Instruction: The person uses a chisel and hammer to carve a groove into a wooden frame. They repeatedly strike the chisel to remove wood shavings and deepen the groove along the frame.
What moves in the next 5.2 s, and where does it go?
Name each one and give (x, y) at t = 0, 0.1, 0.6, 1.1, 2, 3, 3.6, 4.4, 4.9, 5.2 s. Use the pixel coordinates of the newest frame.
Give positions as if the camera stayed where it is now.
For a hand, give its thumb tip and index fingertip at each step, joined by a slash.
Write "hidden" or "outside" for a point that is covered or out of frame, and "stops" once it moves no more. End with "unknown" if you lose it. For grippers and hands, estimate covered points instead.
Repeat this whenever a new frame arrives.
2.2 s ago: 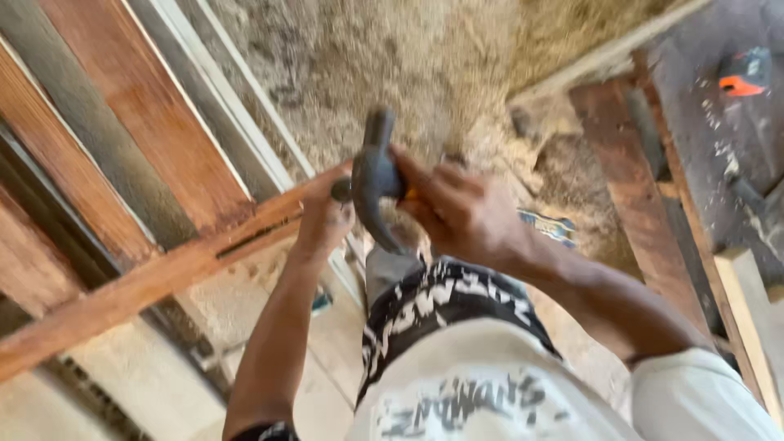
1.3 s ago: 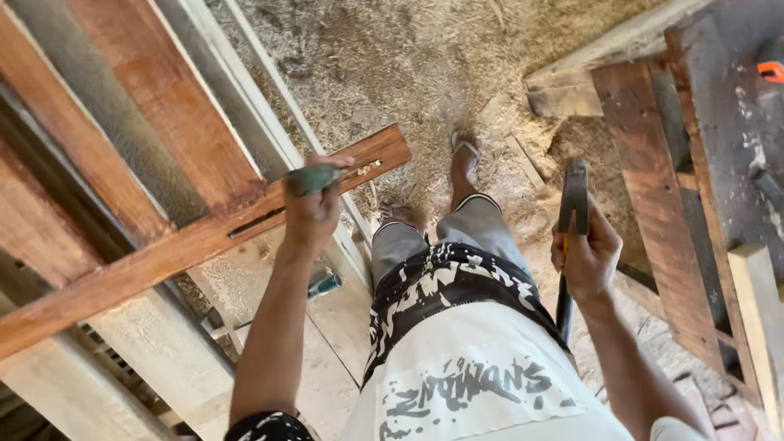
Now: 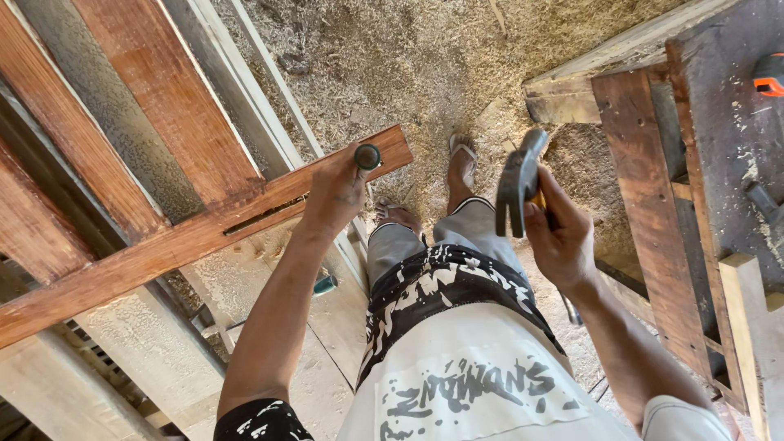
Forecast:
claw hammer with yellow and black handle: (527, 190) (522, 178) (479, 163) (433, 157) (548, 195) (525, 189) (376, 192) (528, 178) (521, 198) (525, 200)
chisel with dark green handle: (366, 158) (371, 156) (384, 153) (375, 162) (331, 176) (346, 183) (329, 190) (306, 199) (331, 173) (334, 169)
left hand: (366, 165)/(364, 158) (369, 165)/(368, 157) (372, 166)/(373, 160) (378, 172)/(380, 157) (340, 178)/(353, 167) (353, 181)/(362, 171) (371, 181)/(372, 163) (339, 182)/(341, 179) (344, 177)/(353, 169) (348, 172)/(354, 168)
right hand: (529, 203)/(538, 163) (527, 191)/(540, 145) (489, 202)/(513, 133) (452, 176)/(436, 130) (546, 188)/(555, 153) (531, 202)/(540, 166) (381, 203)/(361, 158) (541, 187)/(540, 143) (528, 208)/(533, 170) (532, 210)/(538, 173)

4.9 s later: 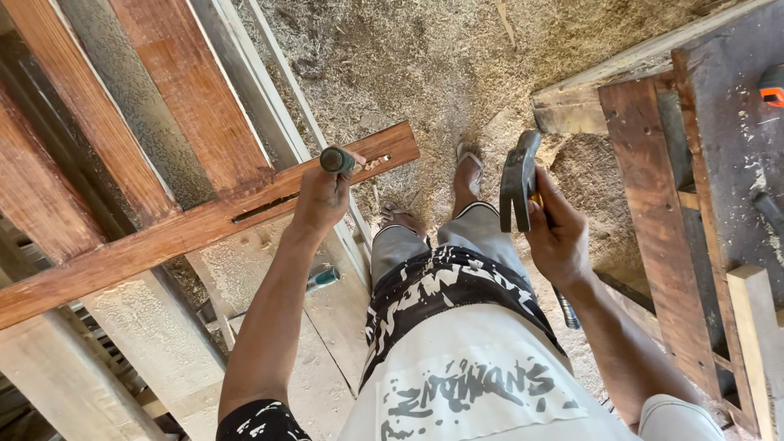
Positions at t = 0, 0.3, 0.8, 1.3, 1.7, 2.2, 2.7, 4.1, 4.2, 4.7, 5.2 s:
claw hammer with yellow and black handle: (524, 190) (528, 192) (505, 184) (404, 221) (382, 187) (538, 176) (520, 203) (506, 205) (502, 202) (373, 198) (361, 186)
chisel with dark green handle: (339, 162) (342, 160) (362, 174) (358, 179) (345, 182) (328, 187) (326, 163) (337, 154) (337, 155) (345, 165) (333, 167)
left hand: (351, 167)/(360, 159) (355, 163)/(361, 159) (358, 168)/(368, 166) (359, 165)/(365, 166) (373, 172)/(373, 154) (353, 181)/(356, 175) (349, 164)/(352, 159) (352, 162)/(358, 158) (352, 163)/(359, 160) (356, 175)/(365, 162) (360, 158)/(368, 133)
right hand: (531, 200)/(536, 163) (534, 202)/(541, 167) (511, 197)/(523, 151) (406, 229)/(399, 174) (388, 209)/(368, 149) (542, 189)/(531, 163) (526, 212)/(524, 190) (509, 224)/(510, 197) (504, 222)/(506, 196) (383, 195)/(370, 153) (376, 190)/(363, 148)

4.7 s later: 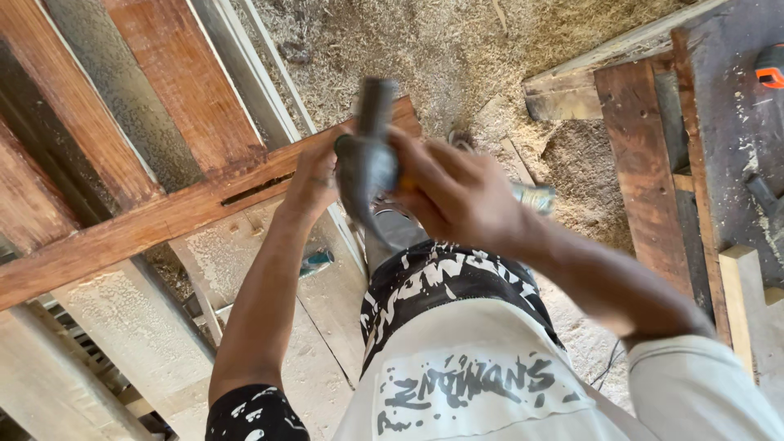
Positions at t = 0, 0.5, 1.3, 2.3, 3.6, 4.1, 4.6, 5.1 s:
claw hammer with yellow and black handle: (382, 172) (368, 160) (509, 165) (479, 164) (508, 158) (458, 141) (444, 153) (417, 152)
chisel with dark green handle: (343, 146) (331, 147) (308, 150) (332, 141) (277, 201) (149, 235) (136, 224) (109, 224)
reddish-brown wooden frame: (153, 218) (153, 218) (153, 218) (153, 218) (153, 218) (158, 222) (152, 222) (128, 222)
left hand: (354, 156)/(364, 141) (359, 138)/(368, 110) (333, 150)/(339, 144) (348, 146)/(355, 141) (298, 187)/(295, 184) (166, 245)/(157, 248) (147, 232)/(112, 231) (132, 236)/(102, 236)
right hand: (392, 170)/(379, 122) (384, 164)/(371, 118) (517, 170)/(516, 134) (484, 180)/(489, 142) (469, 143)/(477, 116) (423, 94)/(433, 102) (406, 121)/(419, 125) (381, 122)/(395, 128)

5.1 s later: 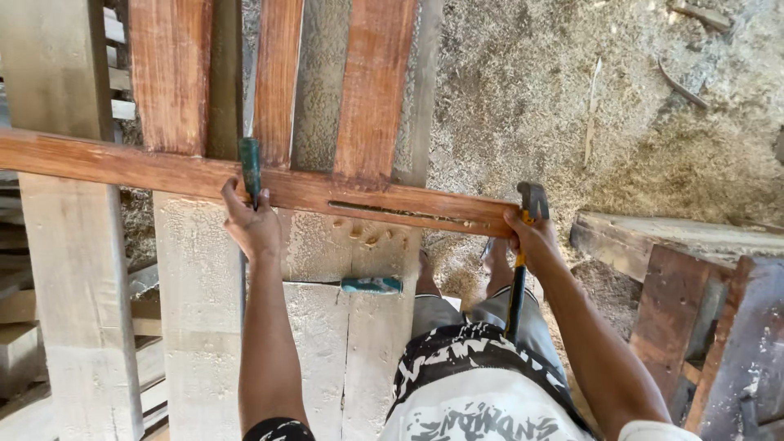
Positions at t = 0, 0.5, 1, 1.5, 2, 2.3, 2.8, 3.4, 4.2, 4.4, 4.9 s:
claw hammer with yellow and black handle: (522, 255) (521, 247) (585, 281) (568, 310) (561, 313) (558, 316) (556, 312) (550, 299) (539, 288) (535, 284) (508, 251)
chisel with dark green handle: (251, 175) (249, 166) (257, 215) (395, 193) (446, 198) (447, 200) (443, 201) (441, 206) (446, 205) (449, 215) (437, 207)
left hand: (262, 194)/(239, 181) (262, 187)/(234, 173) (282, 217)/(300, 222) (423, 213)/(428, 209) (448, 213)/(455, 210) (453, 213)/(459, 207) (450, 213)/(457, 208) (438, 206)/(444, 210) (443, 210)/(444, 212) (444, 207)/(454, 212) (447, 210)/(463, 206)
right hand: (507, 217)/(512, 226) (506, 204)/(513, 219) (573, 233)/(573, 249) (547, 286)/(555, 296) (546, 308)/(552, 311) (541, 313)/(548, 314) (538, 311)/(549, 312) (549, 318)/(546, 297) (539, 307)/(540, 284) (538, 307)/(545, 282) (506, 272)/(535, 241)

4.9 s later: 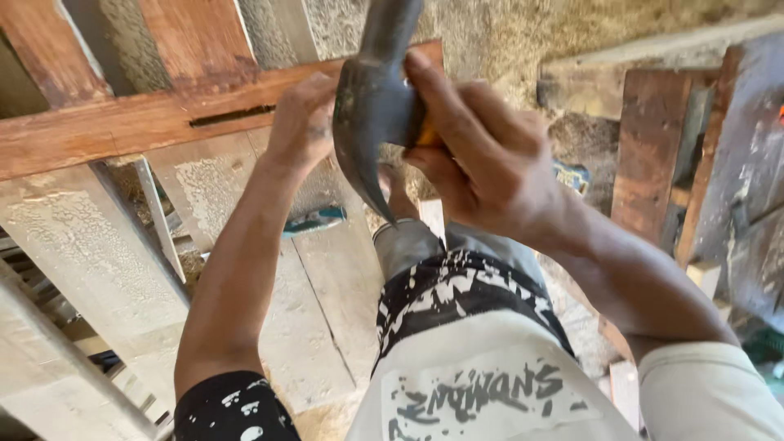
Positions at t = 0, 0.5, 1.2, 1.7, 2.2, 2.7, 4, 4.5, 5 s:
claw hammer with yellow and black handle: (394, 110) (470, 94) (491, 111) (477, 112) (417, 103) (393, 78) (373, 124) (435, 80) (457, 139)
chisel with dark green handle: (330, 90) (303, 82) (327, 86) (331, 90) (343, 89) (319, 64) hidden (331, 68) (302, 91)
left hand: (351, 91)/(365, 78) (338, 77)/(347, 76) (337, 97)/(346, 86) (333, 95)/(339, 101) (333, 94)/(341, 96) (338, 85)/(340, 83) (303, 82)/(324, 86) (334, 82)/(343, 67) (326, 99)/(333, 94)
right hand: (408, 145)/(424, 76) (488, 114)/(498, 52) (497, 136)/(519, 77) (481, 143)/(504, 80) (426, 140)/(452, 58) (410, 118)/(429, 43) (370, 158)/(385, 88) (448, 127)/(434, 94) (465, 165)/(455, 135)

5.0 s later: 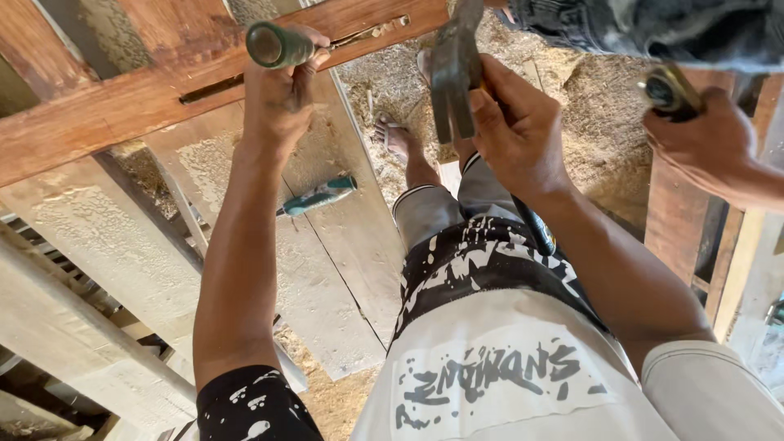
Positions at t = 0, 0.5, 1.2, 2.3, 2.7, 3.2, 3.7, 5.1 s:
claw hammer with yellow and black handle: (461, 76) (452, 74) (410, 71) (493, 53) (471, 62) (401, 104) (323, 44) (469, 60)
chisel with dark green handle: (287, 47) (297, 33) (317, 39) (269, 36) (291, 40) (307, 48) hidden (276, 37)
left hand: (314, 53)/(321, 46) (318, 40)/(323, 38) (312, 46)/(323, 46) (305, 44)/(309, 44) (309, 46)/(316, 45) (296, 47)/(310, 42) (318, 42)/(318, 21) (304, 48)/(302, 39)
right hand: (471, 105)/(459, 72) (462, 107)/(453, 74) (419, 110)/outside (502, 73)/(499, 54) (476, 96)/(478, 50) (391, 88)/(398, 0) (332, 59)/outside (477, 86)/(498, 24)

